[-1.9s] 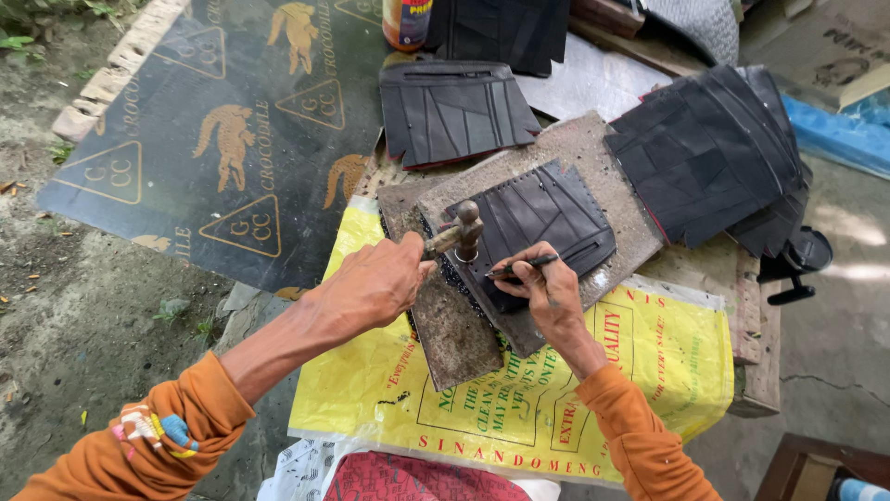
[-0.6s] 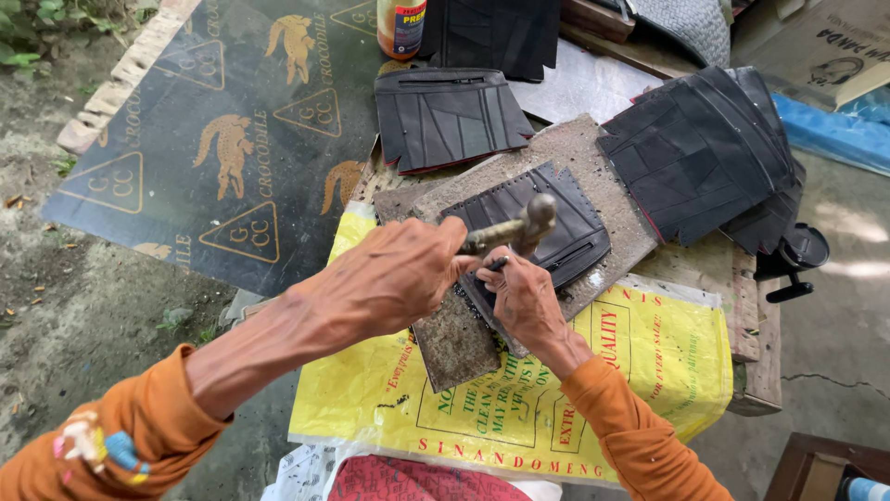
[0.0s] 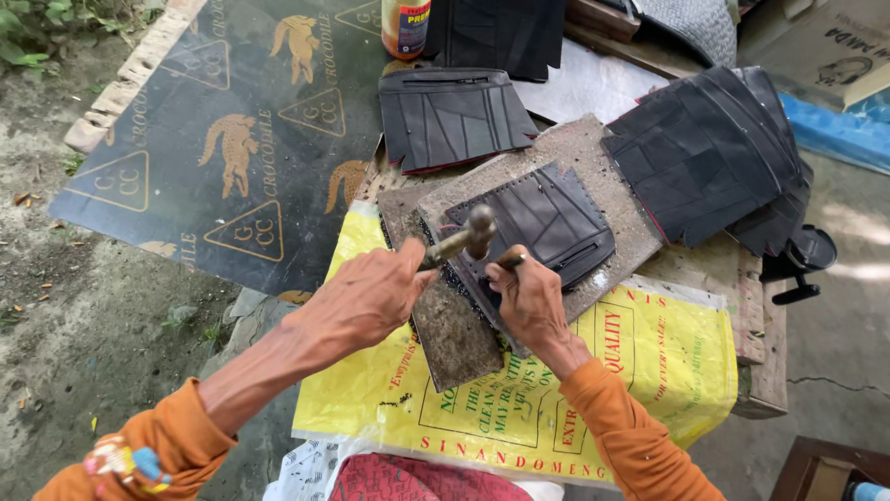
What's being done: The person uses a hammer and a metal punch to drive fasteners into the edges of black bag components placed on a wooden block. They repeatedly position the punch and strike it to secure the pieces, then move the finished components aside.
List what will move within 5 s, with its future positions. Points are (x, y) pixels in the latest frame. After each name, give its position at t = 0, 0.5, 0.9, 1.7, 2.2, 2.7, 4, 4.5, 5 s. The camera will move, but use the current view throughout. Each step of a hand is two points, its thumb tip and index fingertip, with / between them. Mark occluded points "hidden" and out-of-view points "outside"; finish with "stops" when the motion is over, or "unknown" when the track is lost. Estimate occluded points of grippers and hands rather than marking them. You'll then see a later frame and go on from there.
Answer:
ball-peen hammer with wooden handle: (428, 257) (425, 258) (425, 258) (479, 231) (431, 261) (426, 260) (425, 261) (459, 234) (495, 226)
left hand: (433, 276)/(403, 274) (432, 275)/(406, 269) (430, 276)/(404, 269) (494, 254)/(456, 248) (434, 279)/(403, 272) (429, 278)/(401, 275) (426, 277)/(400, 272) (462, 255)/(442, 253) (514, 243)/(492, 235)

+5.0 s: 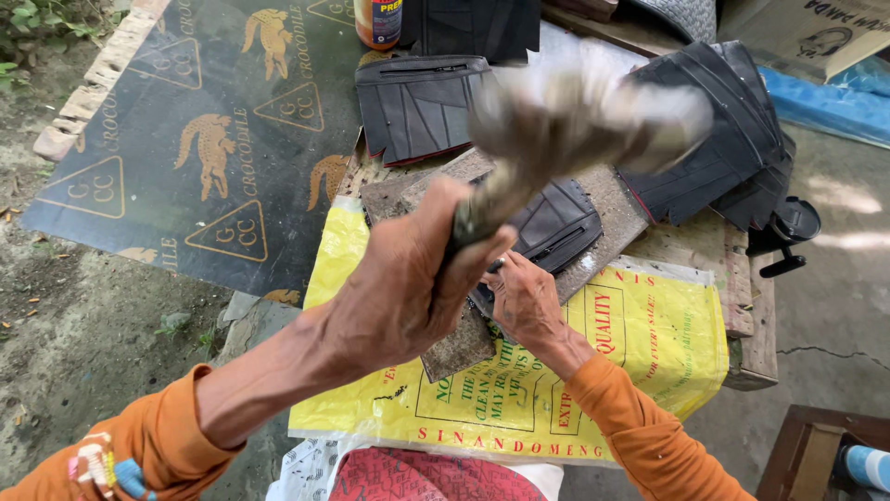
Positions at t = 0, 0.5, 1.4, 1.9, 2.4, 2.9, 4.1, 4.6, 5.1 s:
ball-peen hammer with wooden handle: (476, 220) (288, 251) (254, 267) stops
thin dark metal punch: (494, 267) (560, 271) (603, 262) (791, 149) (578, 266) (580, 263) (508, 234) (563, 266) (498, 210)
black leather zippered bag panel with punched edges: (542, 230) (542, 230) (555, 197) (710, 128) (687, 147) (687, 147) (564, 191) (504, 222) (513, 221)
black leather zippered bag panel: (421, 109) (421, 109) (421, 109) (421, 109) (447, 132) (498, 224) (401, 140) (346, 146) (346, 146)
left hand: (494, 237)/(472, 229) (323, 237)/(306, 228) (490, 286)/(514, 259) (499, 97)/(495, 53) (460, 123)/(458, 64) (481, 195)/(477, 176) (435, 174)/(430, 139) (444, 228)/(445, 204) (447, 237)/(452, 207)
right hand: (492, 271)/(486, 259) (563, 254)/(546, 267) (591, 281)/(592, 248) (761, 135)/(782, 117) (576, 268)/(581, 255) (578, 258)/(582, 250) (515, 249)/(527, 222) (554, 260)/(551, 257) (496, 199)/(486, 206)

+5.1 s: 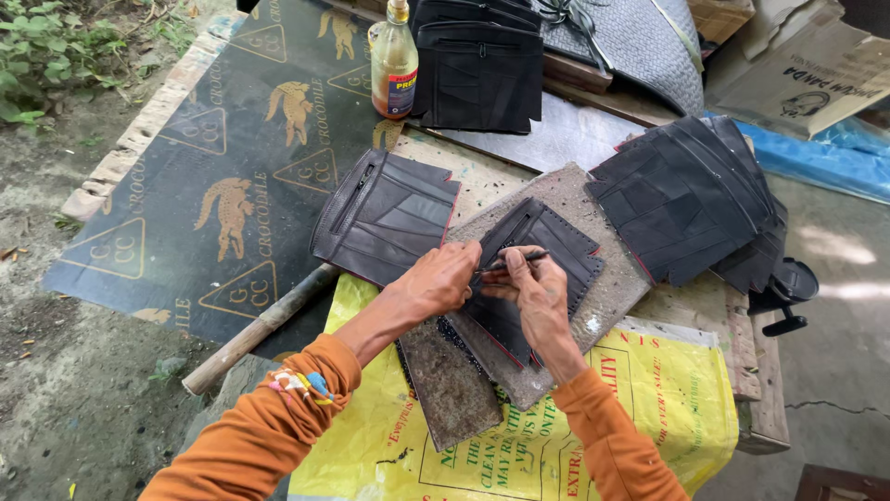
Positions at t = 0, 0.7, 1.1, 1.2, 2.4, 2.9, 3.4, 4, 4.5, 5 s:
ball-peen hammer with wooden handle: (271, 320) (260, 320) (225, 297) (205, 300) (411, 285) (393, 273) (405, 272) (452, 192) (292, 311) (278, 263)
thin dark metal punch: (515, 262) (479, 270) (479, 274) (479, 276) (468, 286) (485, 274) (477, 283) (478, 283) (495, 277) hidden
black leather zippered bag panel with punched edges: (528, 271) (531, 269) (531, 269) (531, 269) (531, 269) (531, 269) (531, 269) (531, 269) (531, 269) (614, 294)
left hand: (464, 287)/(468, 258) (312, 295)/(304, 252) (267, 281)/(257, 277) (256, 277)/(235, 278) (435, 292)/(414, 284) (415, 281)/(389, 277) (429, 279)/(401, 275) (478, 217)/(465, 220) (329, 297)/(322, 289) (289, 292)/(273, 269)
right hand: (513, 252)/(503, 257) (468, 274)/(471, 281) (468, 276)/(471, 280) (470, 276)/(473, 280) (461, 277)/(465, 271) (472, 275)/(476, 281) (469, 284)/(474, 287) (466, 283)/(474, 287) (484, 275)/(484, 282) (689, 297)/(666, 279)

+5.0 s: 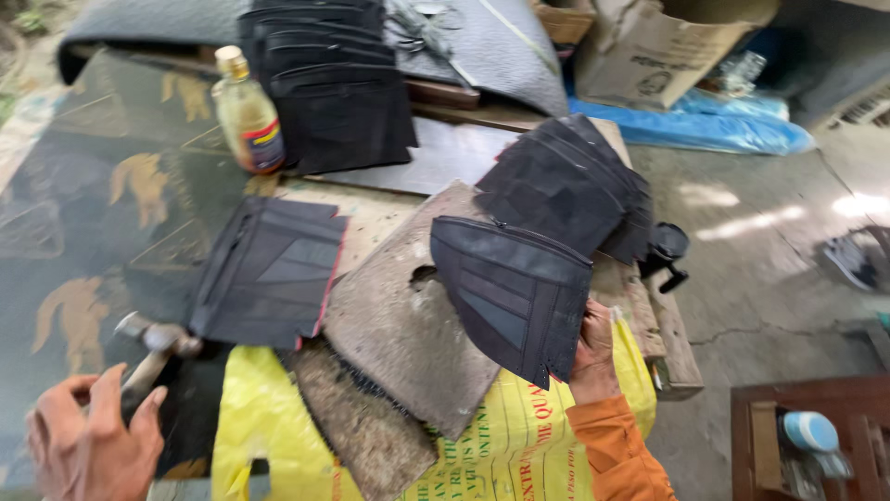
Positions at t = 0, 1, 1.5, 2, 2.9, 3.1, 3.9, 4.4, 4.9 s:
ball-peen hammer with wooden handle: (136, 383) (136, 383) (136, 383) (85, 458) (93, 453) (108, 440) (145, 389) (322, 320) (345, 342)
thin dark metal punch: hidden hidden (437, 341) (429, 360) (415, 327) (423, 319) (397, 320) (380, 322) (389, 330)
black leather zippered bag panel with punched edges: (512, 296) (529, 289) (417, 330) (397, 335) (438, 297) stops
left hand: (156, 399)/(127, 380) (511, 372)/(515, 324) (303, 383)/(285, 351) (176, 415)/(109, 384) (161, 411)/(110, 386) (149, 404)/(114, 388) (178, 385)/(154, 374) (318, 341)/(306, 346) (353, 348)/(330, 361)
right hand: (572, 284)/(549, 273) (602, 276)/(583, 270) (435, 353)/(424, 359) (409, 363)/(413, 364) (401, 328)/(414, 336) (413, 310)/(415, 323) (388, 321)/(391, 328) (372, 329)/(380, 328) (378, 330)/(379, 330)

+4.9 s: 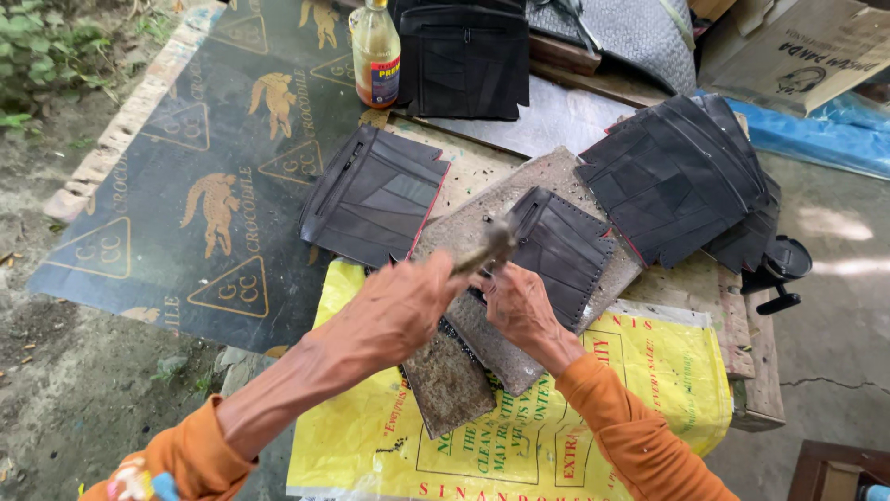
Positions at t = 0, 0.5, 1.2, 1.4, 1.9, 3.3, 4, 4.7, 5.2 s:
ball-peen hammer with wooden handle: (445, 276) (411, 273) (399, 280) (406, 281) (374, 263) (406, 256) (220, 305) (213, 289) (213, 289)
thin dark metal punch: (485, 276) (499, 269) (618, 290) (609, 291) (485, 266) (447, 272) (515, 314) (548, 312) (752, 290)
black leather zippered bag panel with punched edges: (548, 257) (548, 257) (532, 268) (522, 271) (500, 270) (500, 270) (514, 263) (557, 234) (671, 194)
black leather zippered bag panel: (375, 195) (375, 195) (375, 195) (375, 195) (375, 195) (375, 195) (375, 195) (375, 195) (404, 196)
left hand: (466, 277)/(440, 285) (435, 279)/(409, 282) (424, 273)/(401, 279) (428, 279)/(404, 283) (395, 263)/(374, 268) (432, 263)/(405, 258) (271, 273)/(250, 243) (539, 258)/(511, 226) (387, 195)/(345, 161)
right hand: (475, 273)/(476, 274) (492, 264)/(495, 276) (618, 276)/(613, 286) (610, 282)/(603, 289) (479, 263)/(472, 274) (434, 278)/(437, 271) (512, 312)/(506, 299) (536, 306)/(560, 275) (727, 275)/(770, 270)

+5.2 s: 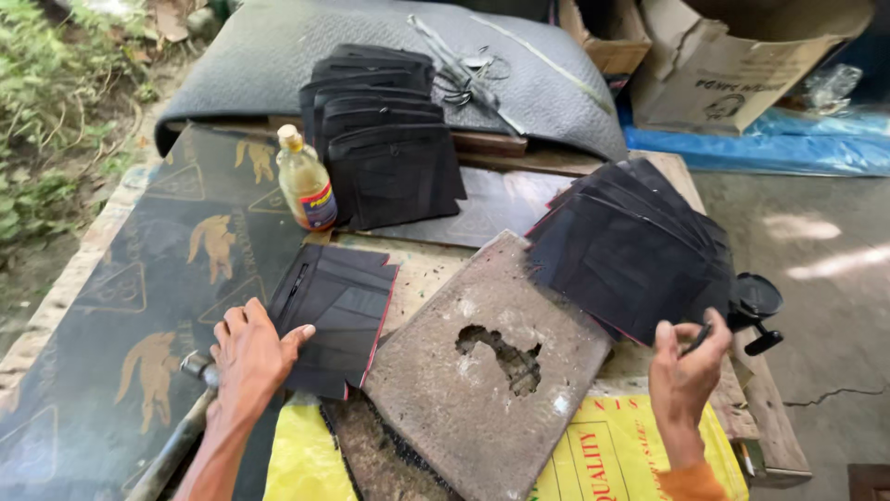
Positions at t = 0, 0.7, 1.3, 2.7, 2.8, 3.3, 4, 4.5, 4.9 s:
thin dark metal punch: (695, 338) (594, 377) (593, 376) (517, 383) (508, 386) (404, 380) (411, 385) (444, 365) (451, 376)
black leather zippered bag panel: (331, 317) (430, 341) (442, 356) stops
left hand: (310, 324)/(259, 300) (375, 353)/(349, 312) (378, 380)/(378, 349) (370, 370)/(395, 347) (372, 369)/(395, 346) (373, 376)/(391, 349) (368, 400)/(381, 378) (370, 387)/(382, 362) (369, 391)/(389, 364)
right hand: (668, 328)/(706, 314) (571, 372)/(581, 375) (581, 375)/(580, 375) (516, 379)/(513, 378) (504, 381)/(500, 380) (394, 380)/(397, 380) (403, 382)/(408, 386) (442, 360)/(441, 363) (447, 371)/(447, 372)

